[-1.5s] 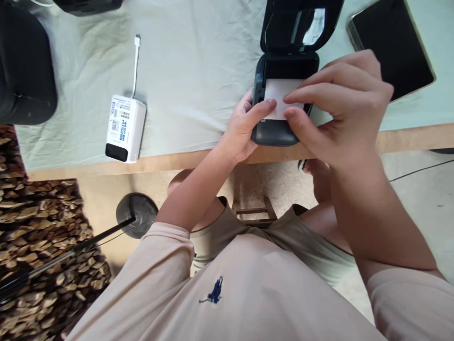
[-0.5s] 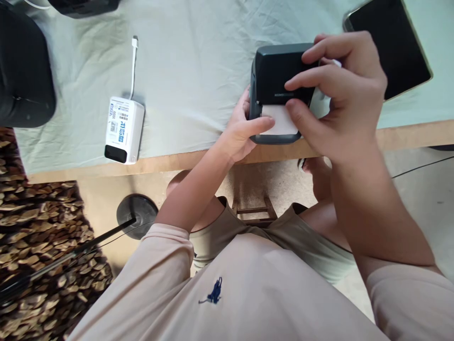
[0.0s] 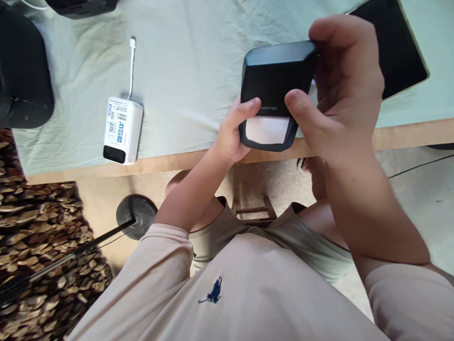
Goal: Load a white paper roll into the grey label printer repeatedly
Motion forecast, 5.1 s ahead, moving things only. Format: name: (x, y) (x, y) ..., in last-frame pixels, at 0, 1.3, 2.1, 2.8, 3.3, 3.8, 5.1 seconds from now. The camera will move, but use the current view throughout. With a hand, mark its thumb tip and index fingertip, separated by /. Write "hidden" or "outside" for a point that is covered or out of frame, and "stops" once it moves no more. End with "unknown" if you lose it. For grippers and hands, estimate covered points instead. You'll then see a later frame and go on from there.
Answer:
grey label printer: (277, 97) (279, 97) (285, 101) (278, 97) stops
white paper roll with narrow core: (267, 130) (271, 126) (287, 102) (333, 74) (370, 50) (336, 69) (327, 72)
white paper roll with wide core: hidden hidden hidden (331, 108) (331, 108) (331, 108) (356, 73)
left hand: (258, 98)/(277, 96) (243, 94)/(258, 97) (268, 95)/(284, 83) (256, 86)/(278, 87) (257, 86)/(277, 87) (257, 88)/(276, 89) (255, 86)/(279, 85)
right hand: (299, 101)/(319, 30) (295, 123)/(314, 46) (300, 108)/(298, 84) unknown

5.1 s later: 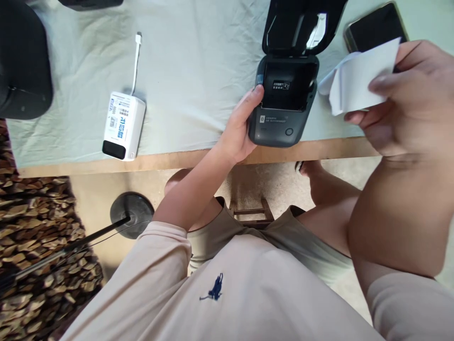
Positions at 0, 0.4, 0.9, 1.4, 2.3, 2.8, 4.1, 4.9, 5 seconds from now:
white paper roll with wide core: (363, 80) (389, 46) (398, 43) (356, 63) (304, 87) (296, 92) (290, 108) (268, 128) (268, 134)
left hand: (263, 87)/(286, 88) (263, 88)/(284, 88) (264, 88)/(286, 87) (265, 90)/(287, 87) (279, 99)/(286, 88) (281, 97)/(287, 91) (280, 123)/(281, 93) (262, 97)/(273, 84) (266, 98)/(276, 85)
right hand: (381, 89)/(374, 67) (401, 52)/(383, 42) (451, 26)/outside unknown

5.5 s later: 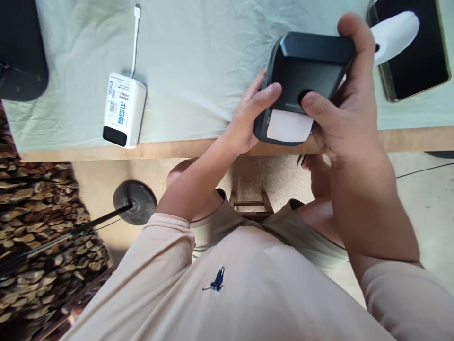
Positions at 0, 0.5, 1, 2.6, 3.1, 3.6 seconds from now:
white paper roll with wide core: (289, 126) (286, 118) (309, 91) (425, 51) (349, 86) (337, 100)
left hand: (276, 82)/(294, 69) (262, 80)/(272, 91) (285, 80)/(300, 69) (273, 72)/(297, 65) (273, 73)/(302, 55) (274, 72)/(301, 52)
right hand: (311, 102)/(348, 24) (313, 114)/(356, 18) outside/(435, 14) (409, 64)/(429, 35) (330, 110)/(360, 81) (386, 83)/(446, 26)

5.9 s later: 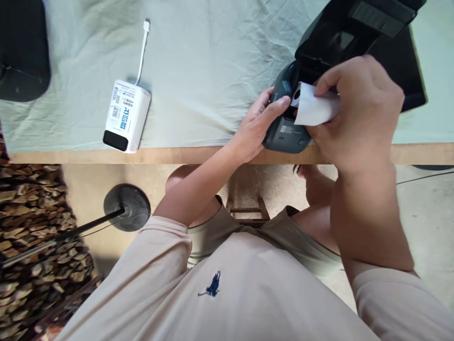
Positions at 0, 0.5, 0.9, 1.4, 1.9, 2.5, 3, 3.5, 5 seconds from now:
white paper roll with narrow core: (316, 104) (309, 100) (293, 103) (299, 112) (302, 117) (284, 138) (284, 136) (288, 130) (451, 66)
left hand: (288, 95)/(298, 91) (281, 91)/(296, 93) (281, 93)/(291, 96) (290, 114)/(292, 97) (291, 125)/(294, 91) (282, 100)/(303, 101) (280, 95)/(302, 97) unknown
right hand: (315, 111)/(322, 93) (311, 113)/(313, 97) (295, 133)/(297, 121) (345, 102)/(347, 79) unknown

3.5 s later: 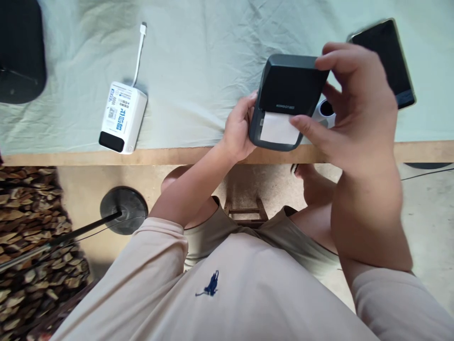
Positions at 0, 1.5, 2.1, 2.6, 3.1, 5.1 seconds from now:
grey label printer: (287, 100) (293, 108) stops
white paper roll with narrow core: (279, 129) (431, 66) (357, 85) (345, 89) stops
white paper roll with wide core: (325, 112) (325, 112) (325, 112) (325, 112) (325, 112) (363, 63)
right hand: (301, 125)/(323, 64) outside/(445, 46) (344, 99)/(365, 70) (335, 104)/(349, 80) (359, 136)/(369, 121) (367, 69)/(388, 38)

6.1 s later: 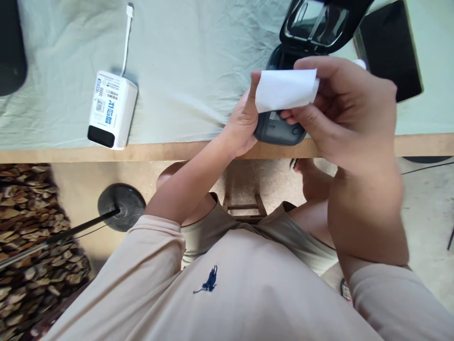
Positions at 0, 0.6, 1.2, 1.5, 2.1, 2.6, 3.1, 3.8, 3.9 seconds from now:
grey label printer: (285, 109) (290, 95) (292, 100) (292, 97) (291, 94) (302, 99) (297, 93) stops
white paper roll with wide core: (286, 90) (367, 38) (311, 88) (303, 94) (289, 100) (297, 111) (287, 126) (285, 131) (286, 130)
left hand: (254, 72)/(292, 92) (252, 66)/(302, 81) (280, 85)/(292, 82) (279, 82)/(296, 84) (282, 99)/(287, 83) (288, 124)/(292, 84) (280, 105)/(286, 76) (284, 98)/(291, 84) (274, 85)/(290, 83)
right hand: (301, 111)/(297, 72) (353, 56)/(363, 45) (322, 104)/(327, 74) (303, 119)/(309, 88) (320, 116)/(308, 103) (382, 58)/(398, 5) (327, 100)/(341, 47) (308, 107)/(335, 47) (309, 104)/(336, 43)

